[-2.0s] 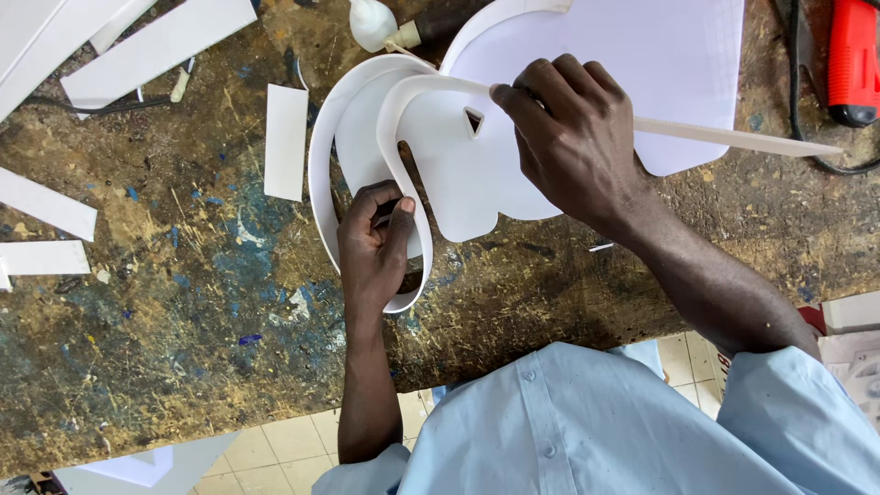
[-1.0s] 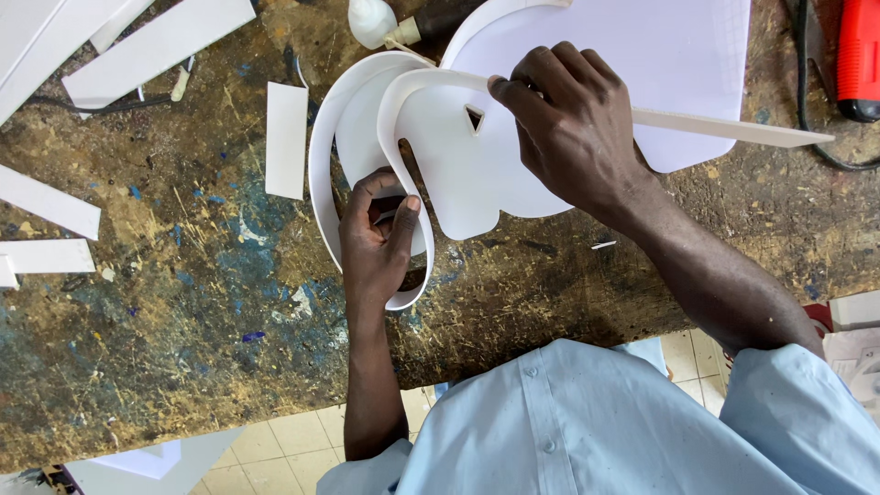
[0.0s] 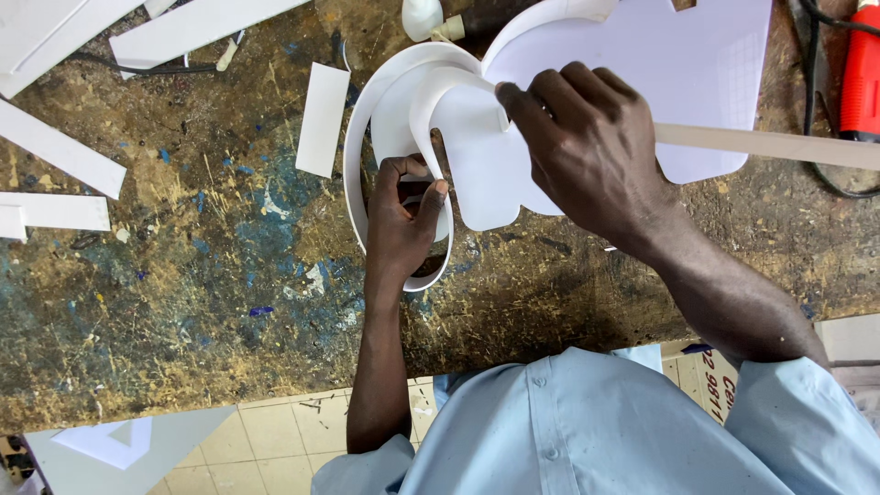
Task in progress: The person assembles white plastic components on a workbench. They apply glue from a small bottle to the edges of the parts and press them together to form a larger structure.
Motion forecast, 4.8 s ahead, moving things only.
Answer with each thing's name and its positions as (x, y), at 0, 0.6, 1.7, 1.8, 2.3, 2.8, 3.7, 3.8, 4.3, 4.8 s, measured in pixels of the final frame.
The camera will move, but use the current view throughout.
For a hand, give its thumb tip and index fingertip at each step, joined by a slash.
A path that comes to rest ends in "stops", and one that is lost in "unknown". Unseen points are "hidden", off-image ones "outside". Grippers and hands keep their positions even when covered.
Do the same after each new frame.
long flexible white plastic strip: (422, 140) (424, 144) (428, 138) (428, 139) (447, 145) (447, 174) (477, 235) (480, 230) (472, 225) (465, 208)
white letter-shaped acrylic panel: (577, 110) (577, 110) (577, 110) (577, 110) (577, 110) (572, 108) (580, 160) (583, 152) (568, 157) (564, 153)
small white glue bottle: (421, 18) (421, 18) (421, 18) (421, 18) (421, 18) (421, 18) (421, 18) (421, 18) (475, 90) (471, 94)
left hand: (441, 186)/(427, 175) (441, 183)/(426, 174) (443, 178)/(429, 168) (443, 185)/(429, 172) (455, 189)/(440, 178) (425, 181)/(413, 156) (403, 166)/(396, 133) (408, 155)/(392, 110) (406, 157)/(424, 109) (410, 141)/(422, 120)
right hand: (522, 96)/(505, 87) (534, 149)/(518, 131) (550, 149)/(515, 145) (541, 127)/(519, 117) (599, 49)/(566, 39) (505, 168)/(489, 151) (483, 86)/(490, 61) (421, 36)/outside (461, 106)/(477, 80) (452, 99)/(456, 62)

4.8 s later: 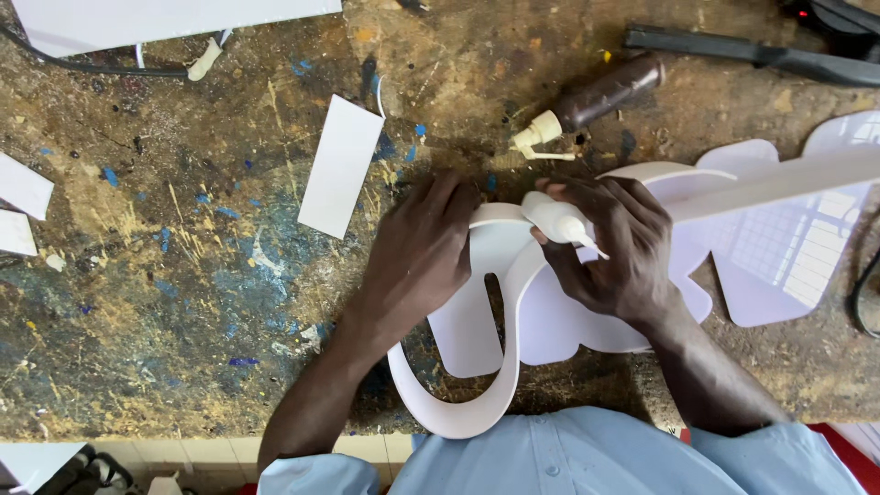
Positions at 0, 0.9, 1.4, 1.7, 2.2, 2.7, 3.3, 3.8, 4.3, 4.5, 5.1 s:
long flexible white plastic strip: (512, 323) (508, 309) (513, 332) (518, 342) (513, 338) (517, 353) (518, 360) (520, 353) (521, 362) (521, 357) (523, 354)
white letter-shaped acrylic panel: (626, 261) (602, 243) (635, 278) (649, 314) (643, 306) (646, 321) (649, 326) (653, 314) stops
small white glue bottle: (555, 219) (587, 221) (616, 209) (582, 244) (533, 266) (523, 282) (514, 285) (519, 286) (514, 297) (514, 294) (543, 294)
left hand: (453, 224)/(472, 199) (429, 261)/(442, 223) (440, 234)/(456, 215) (443, 244)/(447, 218) (443, 235)/(449, 214) (457, 241)/(450, 231) (457, 242)/(454, 239) (460, 235)/(446, 243) (457, 237)/(449, 247) (459, 233)/(449, 240) (453, 230)/(451, 229)
right hand: (531, 220)/(549, 184) (571, 230)/(598, 185) (582, 229)/(628, 182) (571, 273)/(609, 227) (496, 285)/(528, 240) (489, 290)/(510, 263) (483, 288)/(501, 269) (490, 285)/(507, 270) (481, 301)/(496, 280) (483, 297)/(498, 277) (506, 276)/(527, 269)

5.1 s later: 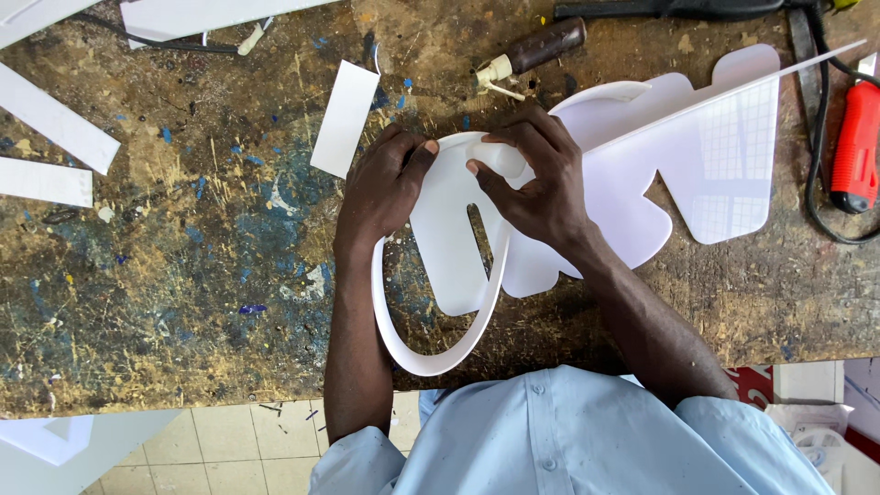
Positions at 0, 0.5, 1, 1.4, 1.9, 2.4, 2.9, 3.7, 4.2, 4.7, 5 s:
long flexible white plastic strip: (500, 261) (501, 261) (499, 265) (499, 268) (504, 246) (504, 252) (517, 246) (514, 237) (501, 217) (474, 197) (484, 211)
white letter-shaped acrylic panel: (600, 188) (599, 190) (599, 197) (595, 203) (591, 196) (594, 193) (605, 195) (609, 189) (578, 155) (525, 132) (538, 142)
small white glue bottle: (499, 159) (505, 158) (532, 94) (421, 85) stops
left hand: (429, 134)/(431, 155) (431, 137)/(433, 154) (429, 141)/(431, 150) (430, 142)/(436, 157) (435, 140)/(421, 174) (425, 138)/(427, 153) (448, 121)/(450, 139) (426, 145)/(434, 141) (411, 158)/(419, 164) (421, 176)/(426, 174) (420, 178)/(424, 178)
right hand: (470, 155)/(484, 139) (477, 151)/(491, 137) (502, 117)/(538, 79) (424, 103)/(414, 68) (653, 2)/outside (466, 182)/(456, 148) (508, 122)/(491, 126) (472, 119)/(496, 118) (455, 110)/(441, 108) (453, 147)/(435, 135) (487, 162)/(441, 148)

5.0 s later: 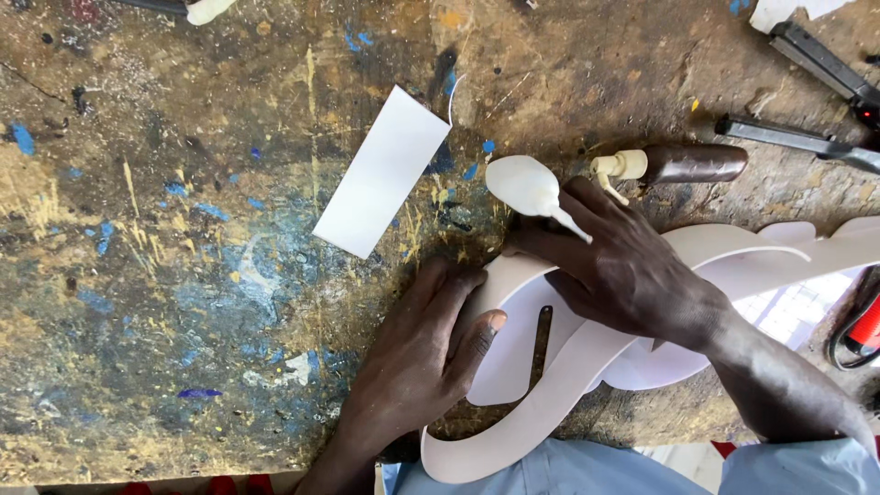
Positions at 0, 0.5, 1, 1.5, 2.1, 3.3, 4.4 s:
long flexible white plastic strip: (571, 378) (570, 375) (578, 402) (562, 370) (562, 370) (590, 349) (587, 386)
white letter-shaped acrylic panel: (667, 319) (673, 324) (695, 366) (683, 369) (678, 365) (659, 331) (682, 376)
left hand: (498, 319)/(487, 290) (499, 317)/(489, 287) (503, 319)/(493, 292) (544, 287)/(526, 258) (531, 265)/(506, 256) (521, 275)/(505, 249) (521, 274)/(510, 254)
right hand: (559, 263)/(507, 235) (575, 254)/(515, 242) (555, 248)/(521, 236) (557, 212)/(547, 191) (555, 204)/(546, 181) (607, 233)/(579, 197) (583, 225)/(600, 216)

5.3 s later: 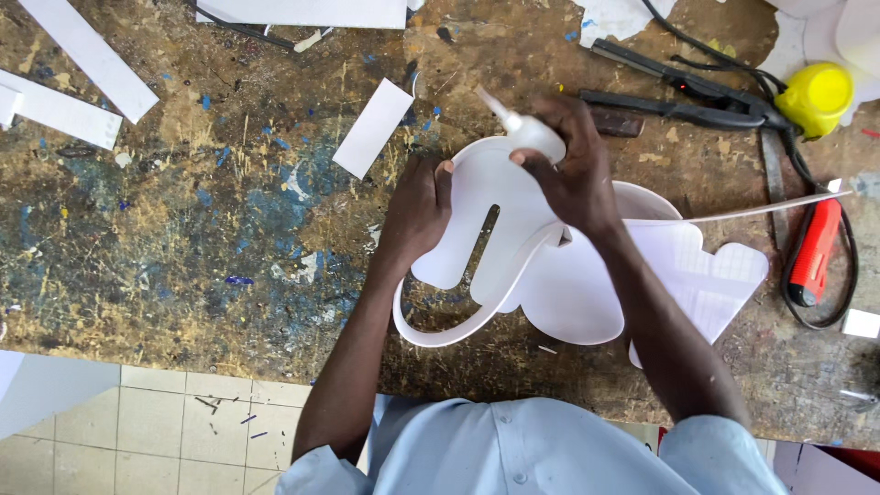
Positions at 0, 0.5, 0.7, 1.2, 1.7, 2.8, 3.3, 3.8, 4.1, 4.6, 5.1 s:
long flexible white plastic strip: (516, 268) (520, 263) (519, 263) (520, 265) (520, 267) (522, 265) (522, 265) (522, 265) (520, 269) (507, 240) (484, 199)
white letter-shaped acrylic panel: (591, 261) (600, 262) (601, 263) (601, 264) (601, 265) (602, 264) (600, 263) (599, 262) (597, 260) (566, 219) (528, 172)
small white glue bottle: (533, 138) (531, 157) (524, 169) (518, 173) (523, 174) (530, 166) (571, 141) (531, 128) (468, 102) stops
right hand: (512, 156)/(538, 106) (499, 172)/(515, 143) (495, 181)/(502, 152) (495, 188)/(503, 162) (499, 183)/(511, 162) (506, 170)/(524, 151) (550, 135)/(570, 132) (520, 143)/(522, 116) (474, 116)/(476, 83) (473, 159)/(484, 135) (505, 149)/(496, 145)

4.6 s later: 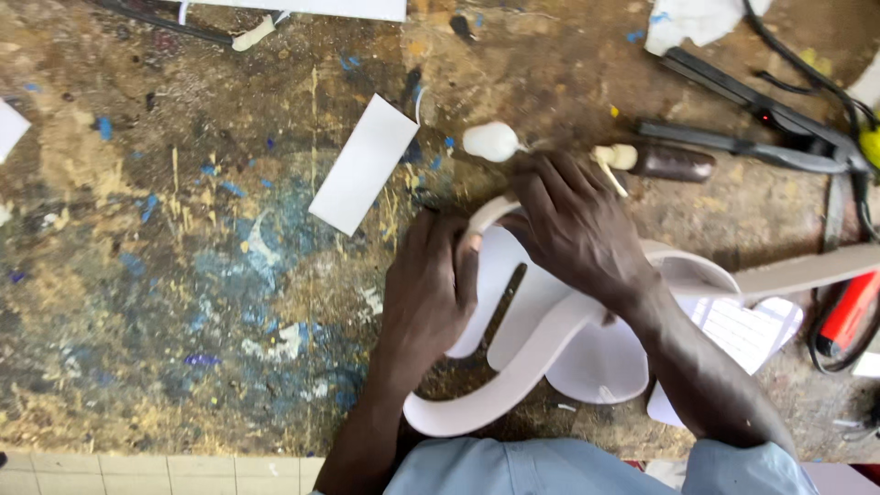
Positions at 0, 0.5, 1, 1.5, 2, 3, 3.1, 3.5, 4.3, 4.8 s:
long flexible white plastic strip: (546, 344) (520, 299) (522, 304) (532, 335) (547, 350) (557, 352) (559, 356) (561, 348) (580, 336) (576, 331)
white letter-shaped acrylic panel: (626, 330) (584, 273) (585, 279) (613, 317) (633, 349) (652, 354) (658, 357) (652, 351) (663, 348) (658, 346)
left hand: (474, 238)/(467, 234) (469, 231)/(460, 214) (473, 231)/(463, 213) (471, 239)/(464, 225) (476, 240)/(470, 237) (496, 229)/(476, 241) (498, 230)/(469, 250) (500, 226)/(477, 241) (503, 228)/(485, 249) (501, 238)/(486, 231)
right hand: (497, 216)/(515, 190) (537, 200)/(527, 196) (546, 199)/(511, 195) (521, 224)/(487, 200) (494, 221)/(487, 198) (502, 239)/(504, 170) (543, 255)/(556, 228) (670, 294)/(676, 291) (657, 270)/(654, 279) (692, 260)/(704, 277)

